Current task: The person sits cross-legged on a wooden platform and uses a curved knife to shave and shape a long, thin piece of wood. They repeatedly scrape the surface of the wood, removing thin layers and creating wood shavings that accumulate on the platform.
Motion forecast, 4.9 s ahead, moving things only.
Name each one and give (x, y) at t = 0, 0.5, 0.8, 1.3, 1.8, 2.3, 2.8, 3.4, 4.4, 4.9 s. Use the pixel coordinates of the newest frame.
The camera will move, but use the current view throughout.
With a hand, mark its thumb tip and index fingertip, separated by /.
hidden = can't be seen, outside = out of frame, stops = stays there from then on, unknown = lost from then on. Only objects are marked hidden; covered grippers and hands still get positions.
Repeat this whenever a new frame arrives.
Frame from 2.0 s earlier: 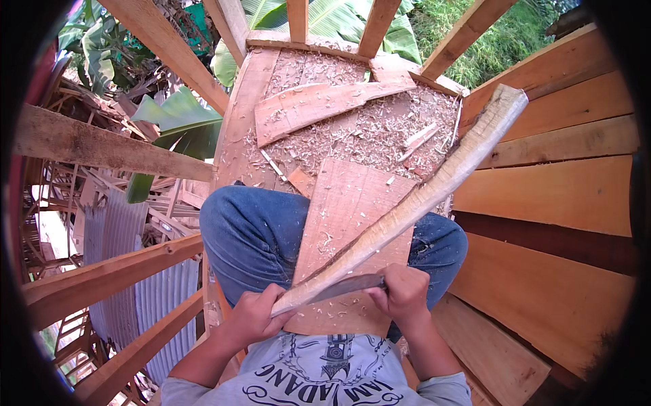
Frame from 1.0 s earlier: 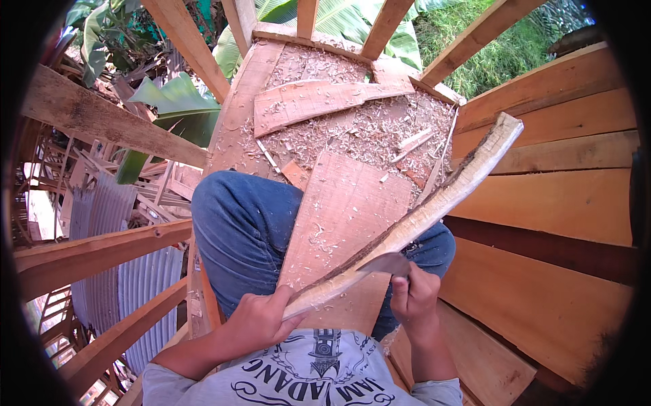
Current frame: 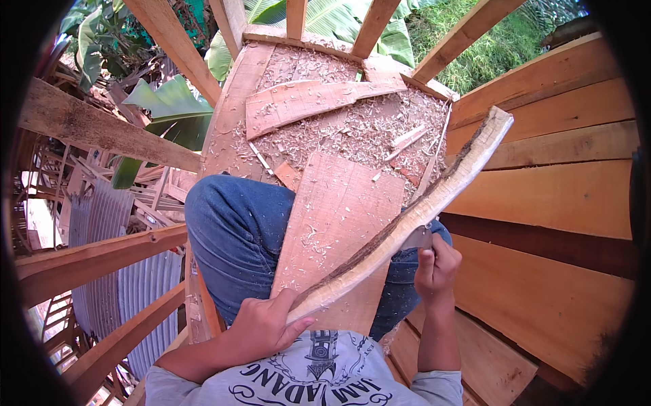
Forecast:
long curved wood strip with bark edge: (407, 224) (422, 237) (417, 228) (421, 232) (411, 221) (409, 213) (420, 222) (415, 216) (415, 218) (404, 209)
curved knife: (420, 239) (377, 289) (417, 250) (362, 299) (420, 240) (420, 238) (374, 281) (480, 207) (354, 289) (492, 220)
left hand: (314, 324)/(296, 304) (315, 324)/(298, 306) (315, 324)/(299, 305) (318, 328)/(301, 308) (311, 321)/(292, 303) (299, 321)/(284, 304) (305, 325)/(288, 305) (303, 326)/(286, 305) (300, 317)/(286, 300) (290, 308)/(275, 293)
right hand: (417, 245)/(420, 254) (398, 267)/(414, 271) (414, 252)/(424, 259) (405, 264)/(414, 267) (415, 258)/(417, 262) (407, 251)/(420, 262) (399, 259)/(411, 267) (427, 245)/(426, 259) (374, 276)/(395, 274) (485, 231)/(459, 248)

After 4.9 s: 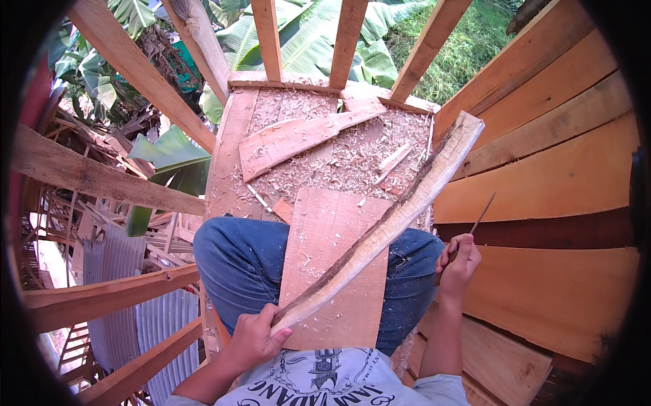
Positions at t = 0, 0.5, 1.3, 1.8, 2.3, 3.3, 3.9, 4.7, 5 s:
long curved wood strip with bark edge: (390, 226) (381, 227) (380, 228) (380, 227) (373, 227) (377, 234) stops
curved knife: (478, 221) (394, 256) (398, 248) (406, 243) (356, 280) (365, 280) (342, 301) stops
left hand: (293, 328)/(279, 316) (298, 333)/(284, 320) (300, 338)/(285, 327) (301, 338)/(289, 328) (295, 337)/(281, 328) (296, 343)/(281, 334) (298, 340)/(284, 329) stops
right hand: (472, 233)/(450, 254) (397, 264)/(420, 275) (391, 264)/(418, 275) (404, 252)/(427, 265) (365, 286)/(395, 293) (363, 292)/(396, 300) (349, 306)/(385, 306) (348, 308)/(377, 301) (348, 303)/(378, 299)

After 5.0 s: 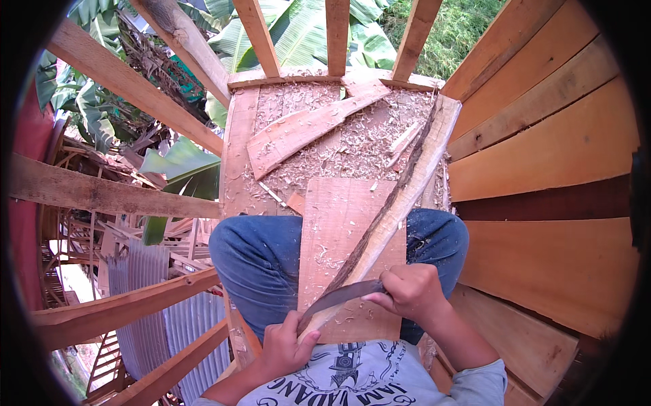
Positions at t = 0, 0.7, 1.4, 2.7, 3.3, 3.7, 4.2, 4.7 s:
long curved wood strip with bark edge: (392, 215) (377, 206) (385, 211) (376, 208) (377, 220) (386, 227) (404, 228) (398, 212)
curved knife: (355, 290) (392, 222) (383, 243) (399, 208) (402, 251) (404, 230) (415, 241) (381, 266)
left hand: (319, 331)/(306, 321) (315, 327)/(303, 319) (316, 330)/(302, 322) (309, 325)/(298, 319) (292, 316)/(293, 317) (301, 330)/(301, 333) (335, 326)/(326, 330) (336, 312)/(326, 306)
right hand: (365, 292)/(397, 286) (385, 252)/(416, 255) (393, 246)/(414, 247) (415, 209)/(427, 233) (388, 240)/(382, 244) (365, 254)/(363, 246) (377, 262)/(375, 262) (379, 276)/(408, 281)

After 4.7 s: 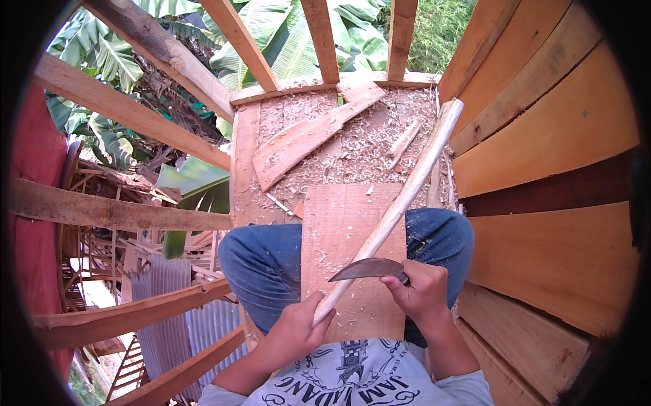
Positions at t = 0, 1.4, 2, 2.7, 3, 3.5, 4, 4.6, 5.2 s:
long curved wood strip with bark edge: (394, 213) (405, 231) (405, 228) (391, 224) (387, 223) (386, 226) (397, 237) stops
curved knife: (378, 268) (377, 286) (368, 290) (412, 224) (442, 193) (393, 254) (438, 214) (456, 200) (434, 220)
left hand: (334, 314)/(325, 309) (341, 331)/(330, 322) (339, 327)/(331, 319) (336, 328)/(327, 324) (332, 328)/(322, 323) (330, 327)/(326, 324) (339, 336)/(335, 336) (338, 345)/(340, 339) (346, 344)/(354, 327)
right hand: (375, 278)/(407, 283) (388, 285)/(420, 288) (374, 297)/(401, 292) (410, 242)/(425, 247) (431, 222)/(444, 232) (399, 269)/(417, 275) (431, 233)/(444, 247) (450, 221)/(452, 235) (432, 234)/(449, 247)

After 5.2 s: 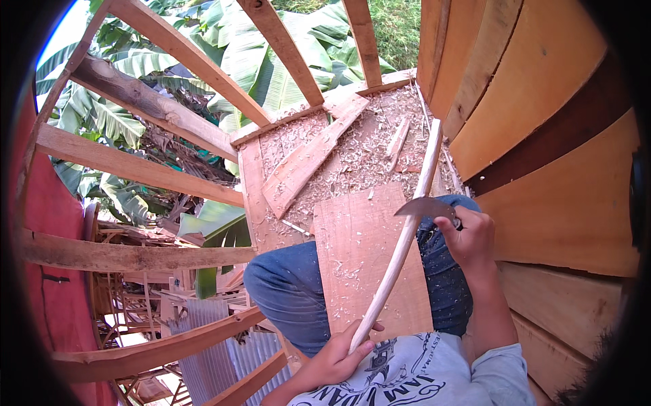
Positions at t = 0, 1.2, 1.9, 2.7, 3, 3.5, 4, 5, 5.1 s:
long curved wood strip with bark edge: (407, 234) (402, 223) (398, 224) (406, 227) (414, 231) (371, 228) (375, 228) (357, 223) (357, 218)
curved knife: (433, 208) (412, 231) (436, 172) (385, 286) (390, 283) (452, 241) (378, 264) (372, 243) (378, 232)
left hand: (373, 343)/(379, 326) (369, 339)/(372, 317) (366, 340)/(366, 322) (362, 338)/(357, 320) (364, 339)/(358, 320) (337, 313)/(318, 305) (338, 311)/(321, 303) (337, 303)/(321, 296) (338, 300)/(322, 293)
right hand: (432, 221)/(455, 230) (408, 235)/(436, 238) (417, 214)/(429, 227) (391, 284)/(410, 275) (397, 281)/(416, 271) (436, 241)/(445, 248) (396, 277)/(403, 273) (380, 252)/(403, 250) (382, 244)/(407, 242)

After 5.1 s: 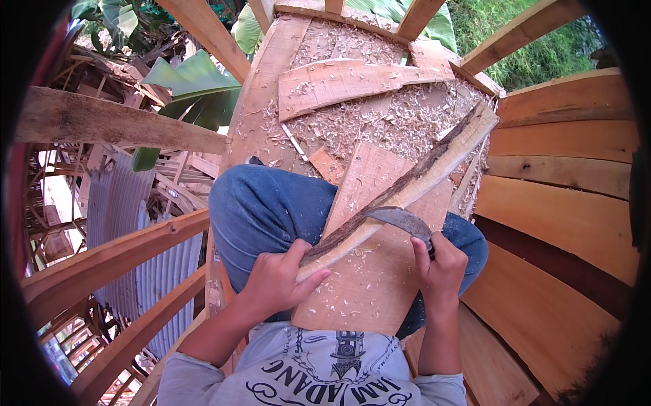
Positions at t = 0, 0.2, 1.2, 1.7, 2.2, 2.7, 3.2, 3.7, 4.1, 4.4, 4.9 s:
long curved wood strip with bark edge: (401, 194) (400, 191) (411, 190) (401, 182) (391, 175) (389, 192) (403, 213) (408, 218) (410, 211) (424, 217) (425, 210)
curved knife: (409, 222) (451, 200) (469, 199) (390, 227) (534, 191) (427, 226) (448, 226) (437, 232) (415, 250) (428, 243) (404, 263)
left hand: (327, 274)/(307, 255) (323, 274)/(306, 258) (325, 274)/(305, 257) (322, 272)/(303, 255) (320, 275)/(300, 257) (307, 278)/(298, 262) (312, 283)/(299, 267) (311, 287)/(302, 269) (317, 297)/(306, 280) (330, 313)/(319, 290) (331, 318)/(316, 295)
right hand: (408, 239)/(432, 252) (452, 219)/(462, 238) (462, 218)/(473, 239) (394, 243)/(425, 254) (527, 204)/(523, 232) (426, 262)/(438, 249) (438, 274)/(439, 251) (423, 280)/(427, 260) (416, 280)/(424, 267) (427, 282)/(446, 271) (418, 290)/(436, 279)

